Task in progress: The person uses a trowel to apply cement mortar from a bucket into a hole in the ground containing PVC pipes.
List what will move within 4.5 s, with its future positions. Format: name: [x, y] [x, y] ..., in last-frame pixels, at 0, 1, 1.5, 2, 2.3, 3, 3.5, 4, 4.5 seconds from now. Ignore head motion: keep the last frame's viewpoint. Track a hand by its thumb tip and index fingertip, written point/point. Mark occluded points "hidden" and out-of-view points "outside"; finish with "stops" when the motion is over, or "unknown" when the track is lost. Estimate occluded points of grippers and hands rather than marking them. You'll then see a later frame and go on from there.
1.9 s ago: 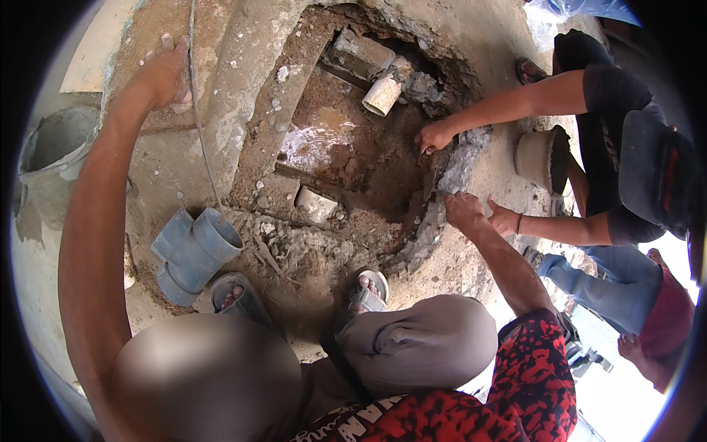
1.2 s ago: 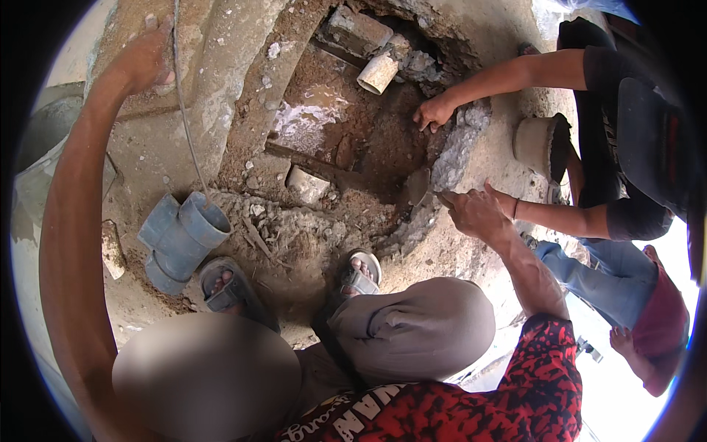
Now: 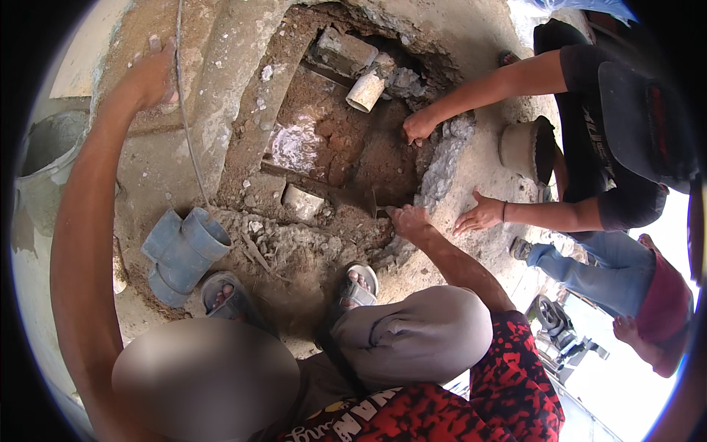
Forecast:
metal trowel with wooden handle: [373, 204] [435, 171] [430, 140] [434, 154] [428, 144] [423, 139] [411, 151] [390, 161] [401, 166]
left hand: [161, 92]/[169, 39] [157, 98]/[163, 40] [161, 96]/[168, 37] [152, 102]/[158, 44] [159, 93]/[166, 37] [160, 101]/[168, 40] [148, 106]/[159, 47] [138, 110]/[150, 53] [138, 111]/[148, 58]
right hand: [402, 220]/[404, 217] [453, 189]/[446, 181] [448, 161]/[444, 155] [458, 164]/[452, 157] [450, 164]/[445, 156] [439, 166]/[436, 156] [411, 177]/[412, 173] [384, 178]/[378, 182] [383, 168]/[375, 172]

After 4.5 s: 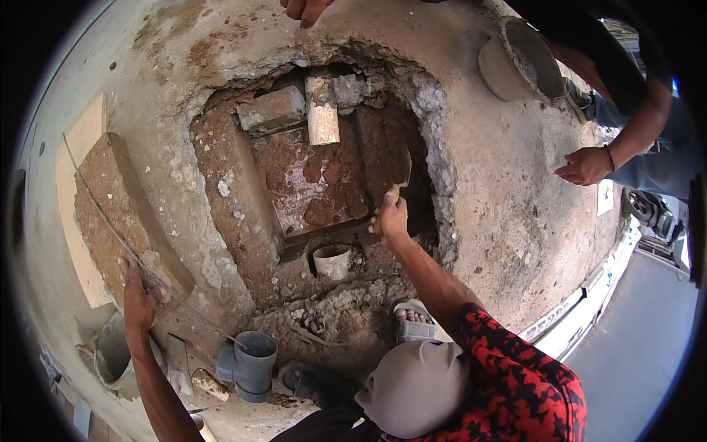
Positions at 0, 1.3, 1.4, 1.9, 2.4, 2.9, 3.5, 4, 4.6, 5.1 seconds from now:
metal trowel with wooden handle: [402, 175] [389, 139] [396, 130] [389, 159] [391, 141] [379, 137] [384, 140] [397, 143] [371, 156] [391, 155]
right hand: [384, 190]/[382, 196] [378, 169]/[392, 163] [381, 164]/[394, 161] [380, 176]/[387, 178] [379, 156]/[383, 163] [378, 153]/[381, 157] [379, 165]/[380, 168] [386, 173]/[397, 171] [363, 175]/[375, 173] [376, 178]/[389, 179]

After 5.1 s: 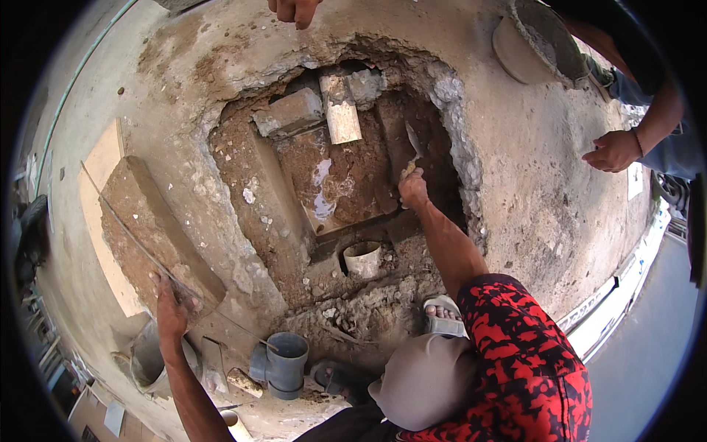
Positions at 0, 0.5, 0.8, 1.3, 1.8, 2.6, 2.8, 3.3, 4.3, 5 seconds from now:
metal trowel with wooden handle: [414, 148] [409, 184] [417, 153] [396, 134] [408, 131] [403, 106] [410, 123] [420, 140] [425, 173] [428, 182]
right hand: [401, 173]/[414, 173] [403, 203]/[419, 198] [418, 189]/[427, 184] [395, 157]/[405, 153] [400, 158]/[412, 150] [419, 140]/[423, 123] [422, 151]/[426, 136] [412, 172]/[420, 170] [450, 200]/[450, 192] [459, 185]/[452, 178]

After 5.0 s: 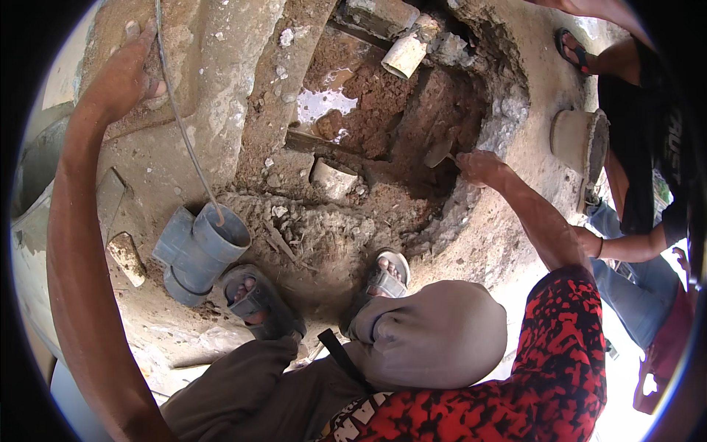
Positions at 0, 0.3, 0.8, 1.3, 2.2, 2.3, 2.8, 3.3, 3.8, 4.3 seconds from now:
metal trowel with wooden handle: [442, 154] [428, 173] [428, 147] [434, 155] [428, 126] [438, 125] [431, 116] [451, 115] [431, 145] [407, 173]
right hand: [468, 176]/[462, 166] [445, 178]/[442, 172] [459, 163]/[455, 154] [448, 153]/[448, 148] [462, 145]/[459, 128] [449, 153]/[454, 144] [416, 124]/[422, 128] [432, 123]/[440, 131] [410, 159]/[416, 163] [400, 189]/[406, 187]

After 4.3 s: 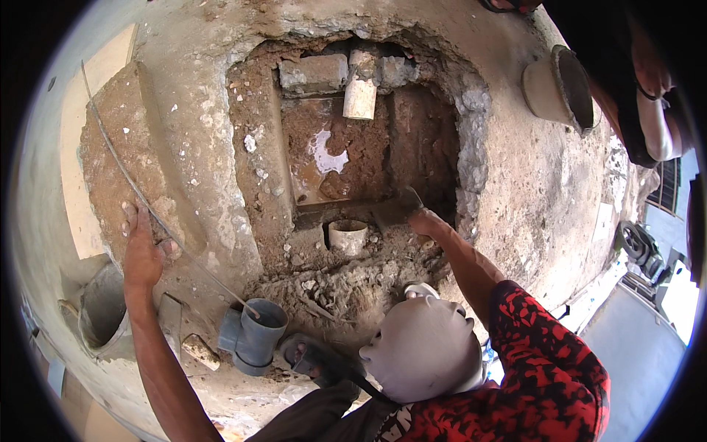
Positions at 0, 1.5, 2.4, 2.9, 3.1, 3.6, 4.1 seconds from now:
metal trowel with wooden handle: [413, 201] [425, 112] [414, 195] [359, 216] [377, 212] [374, 196] [409, 176]
left hand: [163, 241]/[140, 200] [163, 242]/[142, 201] [166, 242]/[139, 198] [166, 244]/[141, 198] [169, 237]/[142, 193] [168, 232]/[139, 189] [176, 341]/[144, 312]
right hand: [413, 219]/[417, 214] [430, 155]/[434, 150] [417, 226]/[417, 225] [389, 238]/[389, 236] [394, 231]/[395, 229] [387, 221]/[387, 214] [419, 203]/[416, 198]

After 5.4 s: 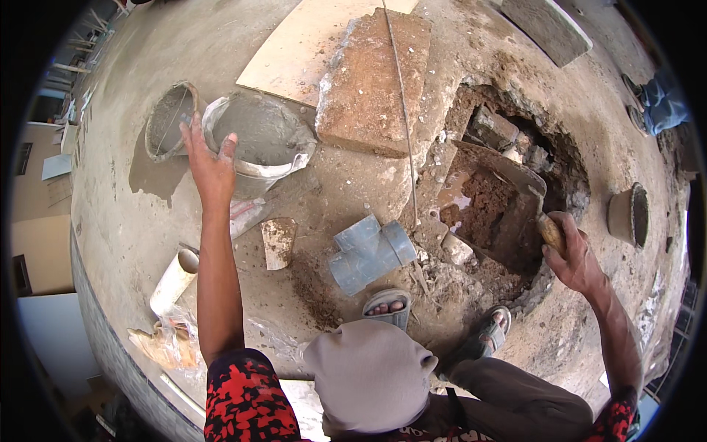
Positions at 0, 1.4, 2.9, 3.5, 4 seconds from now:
metal trowel with wooden handle: [519, 193] [284, 210] [539, 225] [526, 235] [526, 218]
large pale bucket of wet mortar: [258, 138] [262, 180] [212, 167] [192, 177] [190, 174]
left hand: [231, 133]/[201, 116] [198, 198]/[203, 194] [160, 186]/[170, 184] [144, 200]/[155, 200] [144, 201]/[153, 202]
right hand: [548, 246]/[552, 218] [309, 250]/[298, 226] [539, 251]/[542, 244] [528, 248]/[531, 242] [526, 239]/[528, 230]

